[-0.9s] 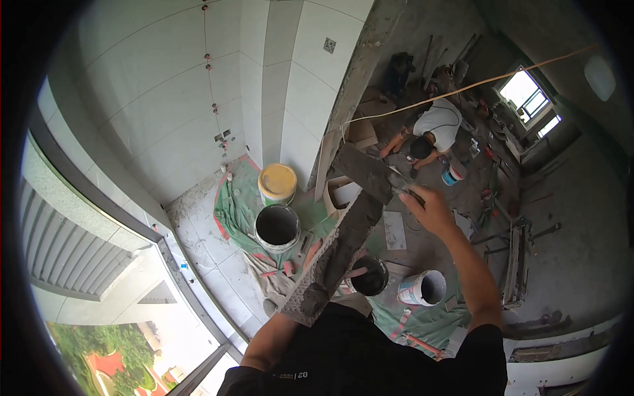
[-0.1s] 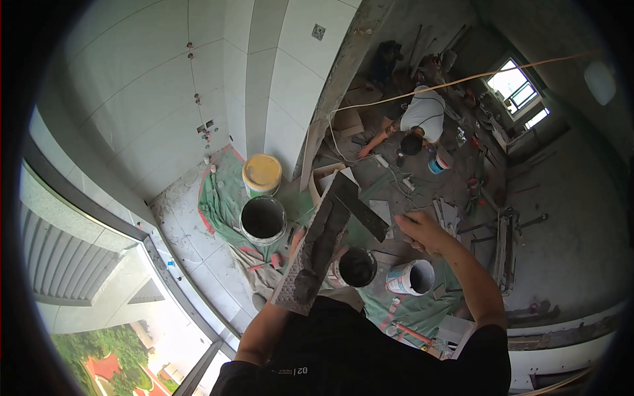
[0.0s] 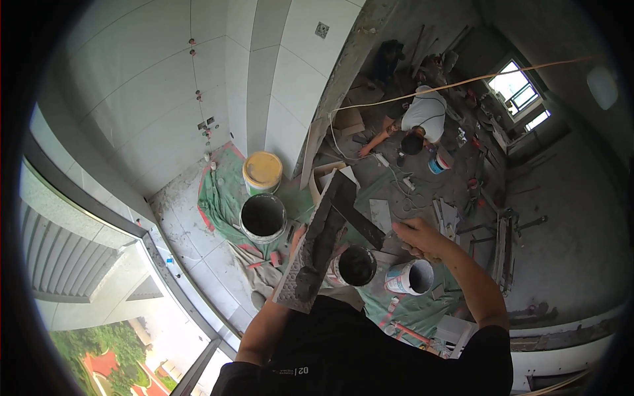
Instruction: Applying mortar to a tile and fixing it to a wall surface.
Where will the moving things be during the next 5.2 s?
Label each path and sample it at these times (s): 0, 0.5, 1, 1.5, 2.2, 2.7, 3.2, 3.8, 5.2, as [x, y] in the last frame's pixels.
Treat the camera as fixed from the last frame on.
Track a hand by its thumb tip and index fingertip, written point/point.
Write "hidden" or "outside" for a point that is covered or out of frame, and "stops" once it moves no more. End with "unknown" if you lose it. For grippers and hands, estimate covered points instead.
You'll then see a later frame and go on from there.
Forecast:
long narrow mortar-coated tile: [317, 242] [306, 236] [287, 224] [295, 227] [308, 231] [319, 232] [308, 227] [308, 227] [305, 231]
flat rectangular trowel: [365, 224] [358, 204] [349, 268] [346, 214] [376, 181] [370, 162] [332, 251] [336, 251] [331, 234]
left hand: [303, 225]/[329, 215] [289, 221]/[317, 209] [265, 213]/[292, 198] [272, 219]/[300, 211] [289, 220]/[320, 207] [300, 224]/[329, 210] [292, 211]/[318, 201] [293, 210]/[321, 200] [295, 217]/[311, 211]
right hand: [394, 226]/[401, 241] [385, 220]/[395, 220] [371, 284]/[372, 281] [359, 242]/[366, 240] [388, 201]/[396, 206] [382, 181]/[392, 190] [364, 248]/[373, 261] [366, 248]/[375, 255] [360, 228]/[367, 242]

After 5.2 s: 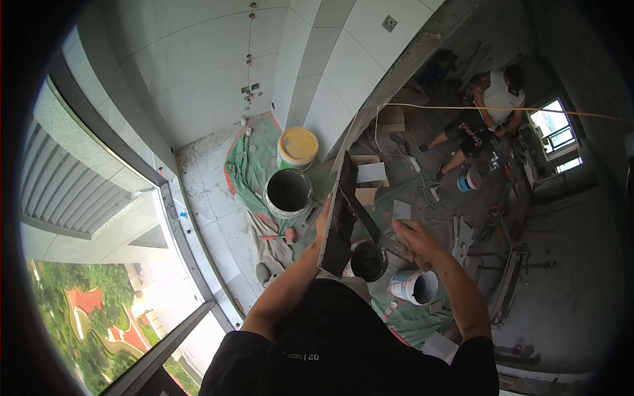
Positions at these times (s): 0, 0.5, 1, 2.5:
long narrow mortar-coated tile: [339, 214] [340, 205] [342, 177] [339, 201]
flat rectangular trowel: [367, 223] [371, 241] [385, 247] [359, 242]
left hand: [333, 197]/[349, 195] [327, 185]/[351, 179] [329, 158]/[355, 147] [317, 189]/[339, 187]
right hand: [396, 223]/[399, 239] [398, 254]/[392, 262] [403, 272]/[403, 268] [385, 264]/[391, 258]

